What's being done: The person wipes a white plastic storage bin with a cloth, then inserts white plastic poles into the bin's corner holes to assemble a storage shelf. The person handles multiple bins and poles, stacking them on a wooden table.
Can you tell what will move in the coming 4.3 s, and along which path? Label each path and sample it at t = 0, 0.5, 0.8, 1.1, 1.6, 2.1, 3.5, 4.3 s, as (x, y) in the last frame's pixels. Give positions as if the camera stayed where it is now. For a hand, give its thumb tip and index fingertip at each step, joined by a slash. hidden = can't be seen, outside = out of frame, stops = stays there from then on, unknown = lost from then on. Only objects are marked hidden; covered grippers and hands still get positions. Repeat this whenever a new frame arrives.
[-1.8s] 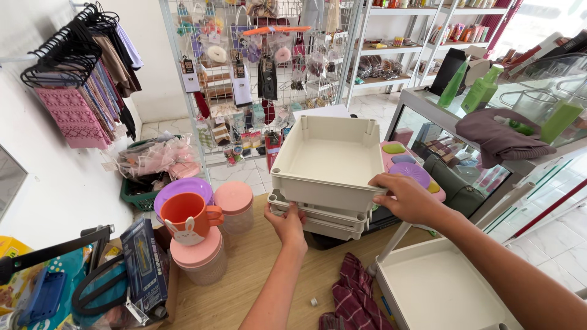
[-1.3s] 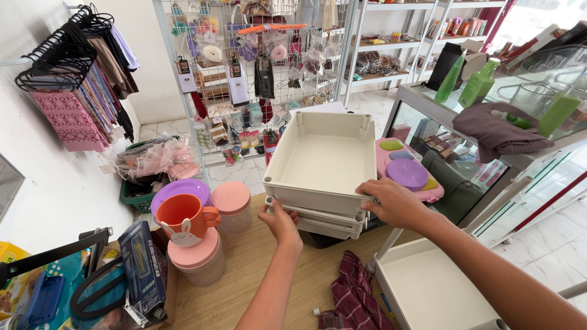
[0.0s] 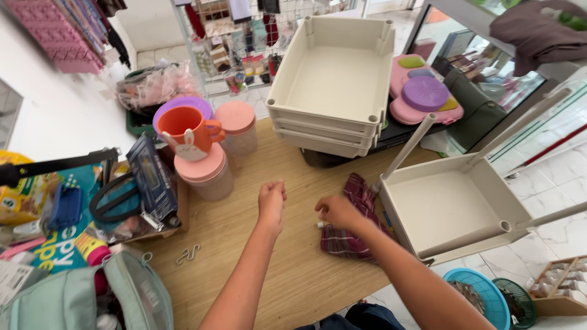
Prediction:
white plastic pole: (463, 241) (463, 241) hidden hidden hidden hidden hidden (475, 232)
small white plastic cap: (321, 225) (316, 202) (295, 175) (239, 207) (183, 238) stops
left hand: (281, 180)/(281, 185) (276, 171)/(277, 175) (258, 161)/(259, 164) (213, 233)/(213, 232) (189, 260)/(186, 257) (172, 247)/(169, 248) (363, 176)/(361, 166) (430, 259)/(416, 214)
right hand: (319, 215)/(317, 207) (315, 204)/(317, 196) (293, 176)/(292, 172) (238, 210)/(236, 204) (186, 243)/(178, 240) (181, 235)/(181, 229) (416, 153)/(409, 134) (510, 234)/(455, 225)

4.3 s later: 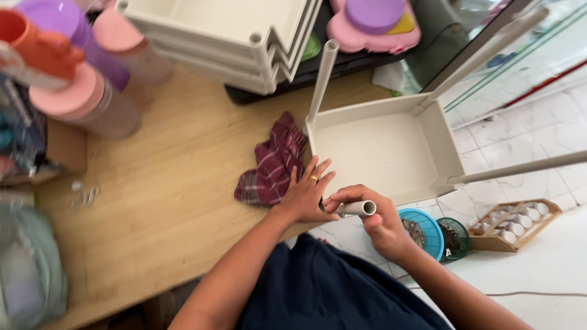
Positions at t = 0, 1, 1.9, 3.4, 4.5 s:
white plastic pole: (353, 209) (352, 207) (403, 154) (293, 132) (291, 127)
white plastic pole: (322, 81) (322, 81) (322, 81) (312, 99) (371, 88)
left hand: (336, 224)/(333, 174) (339, 226)/(340, 201) (346, 231)/(337, 190) (312, 148)/(305, 150) (314, 146)/(301, 146)
right hand: (375, 219)/(335, 197) (346, 217)/(352, 219) (439, 133)/(423, 154) (287, 95)/(309, 110) (372, 64)/(369, 68)

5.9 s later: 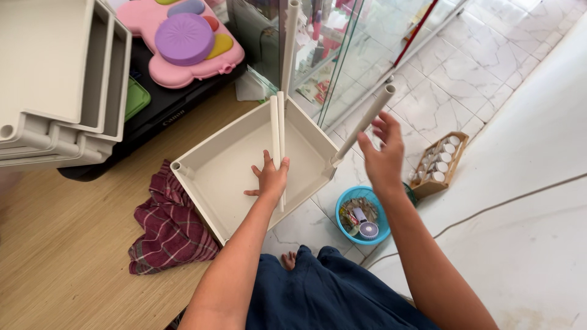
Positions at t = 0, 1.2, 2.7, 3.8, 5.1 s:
white plastic pole: (275, 149) (286, 160) (278, 157) (261, 95) (250, 99)
white plastic pole: (282, 149) (288, 163) (283, 157) (265, 98) (255, 98)
white plastic pole: (364, 124) (368, 127) (337, 97) (268, 90) (257, 97)
white plastic pole: (290, 48) (290, 48) (290, 48) (300, 41) (285, 57)
left hand: (288, 159)/(270, 155) (292, 171)/(272, 163) (288, 163)/(287, 169) (273, 104)/(271, 112) (261, 113)/(260, 120)
right hand: (362, 136)/(375, 120) (350, 108)/(361, 129) (342, 75)/(331, 82) (284, 34)/(298, 33) (268, 48)/(287, 65)

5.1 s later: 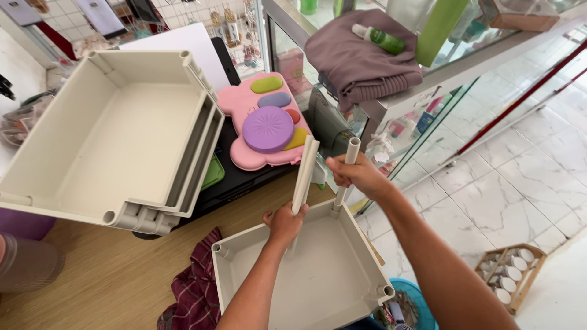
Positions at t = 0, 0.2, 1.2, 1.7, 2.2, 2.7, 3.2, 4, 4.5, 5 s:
white plastic bin: (301, 275) (301, 275) (301, 275) (301, 275) (301, 275) (301, 275) (301, 275) (290, 274) (220, 296) outside
white plastic pole: (299, 188) (298, 185) (270, 188) (108, 139) (110, 120) (88, 138) stops
white plastic pole: (304, 191) (303, 187) (283, 198) (128, 148) (116, 119) (96, 135) stops
white plastic pole: (306, 188) (306, 184) (277, 192) (134, 151) (117, 119) (109, 129) (100, 140) stops
white plastic pole: (346, 174) (342, 168) (302, 163) (144, 143) (123, 119) (111, 136) stops
maroon plaid cloth: (193, 291) (193, 291) (193, 291) (193, 291) (193, 291) (193, 291) (193, 291) (193, 291) (188, 296) (183, 300)
left hand: (306, 206)/(304, 209) (303, 206)/(299, 209) (288, 197)/(295, 194) (141, 165)/(144, 155) (118, 145)/(101, 129) (121, 114)/(84, 95) (226, 213)/(235, 184) (226, 285)/(204, 289) outside/(117, 326) outside
right hand: (330, 161)/(346, 178) (328, 155)/(336, 157) (300, 134)/(296, 132) (171, 93)/(167, 86) (152, 107)/(153, 111) (182, 117)/(182, 124) (252, 130)/(191, 150) (338, 225)/(354, 192) (288, 239)/(290, 221) outside/(152, 296)

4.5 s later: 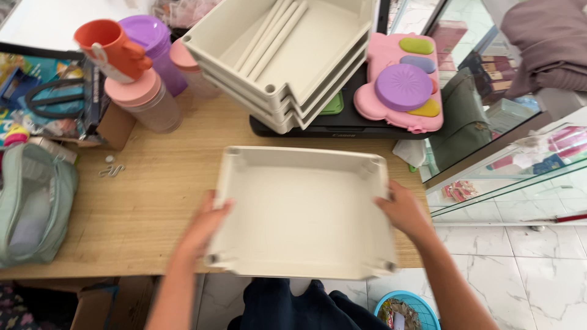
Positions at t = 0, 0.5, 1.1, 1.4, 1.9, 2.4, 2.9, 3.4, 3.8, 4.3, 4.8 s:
white plastic bin: (305, 213) (157, 229) (190, 208) (199, 210) (198, 192) (198, 192) (189, 201) (201, 205) (224, 207) (220, 210) (219, 205)
maroon plaid cloth: (270, 189) (264, 201) (278, 184) (334, 191) (433, 215) (443, 218) (368, 215) (330, 172) (227, 191) (174, 211) (167, 199)
blue and yellow battery pack: hidden (305, 199) (305, 199) (305, 199) (353, 207) (365, 155) (346, 152) stops
left hand: (232, 202)/(216, 192) (70, 236)/(79, 235) (119, 194)/(124, 189) (140, 192)/(118, 179) (342, 223)/(351, 197) (359, 169)/(365, 141) (265, 174)/(263, 166) (145, 168)/(123, 155) (143, 180)/(143, 173) (137, 179)/(138, 168) (137, 175)/(141, 172)
right hand: (376, 201)/(382, 188) (244, 229)/(245, 185) (287, 193)/(281, 173) (348, 188)/(350, 179) (448, 216)/(451, 205) (455, 217)/(457, 207) (336, 222)/(341, 204) (336, 171)/(351, 160) (215, 186)/(237, 166) (165, 234)/(155, 206) (155, 207)/(154, 187)

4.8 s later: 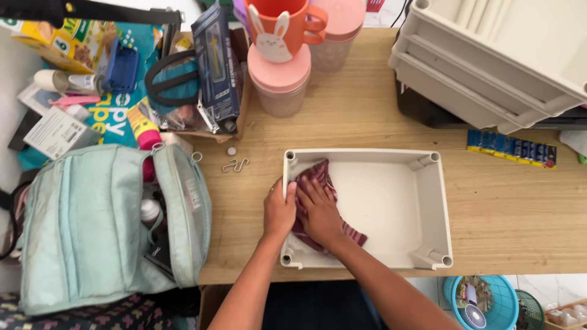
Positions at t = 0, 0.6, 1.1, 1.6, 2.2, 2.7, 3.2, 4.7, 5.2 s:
maroon plaid cloth: (319, 206) (331, 236) (324, 231) (320, 263) (330, 247) (328, 217) (344, 197) (353, 223) (364, 192)
right hand: (300, 214)/(297, 192) (313, 260)/(297, 247) (305, 246)/(291, 231) (320, 263)/(302, 251) (323, 254)/(307, 247) (310, 237)/(299, 227) (327, 212)/(316, 196) (346, 241)/(342, 219) (338, 190)/(366, 165)

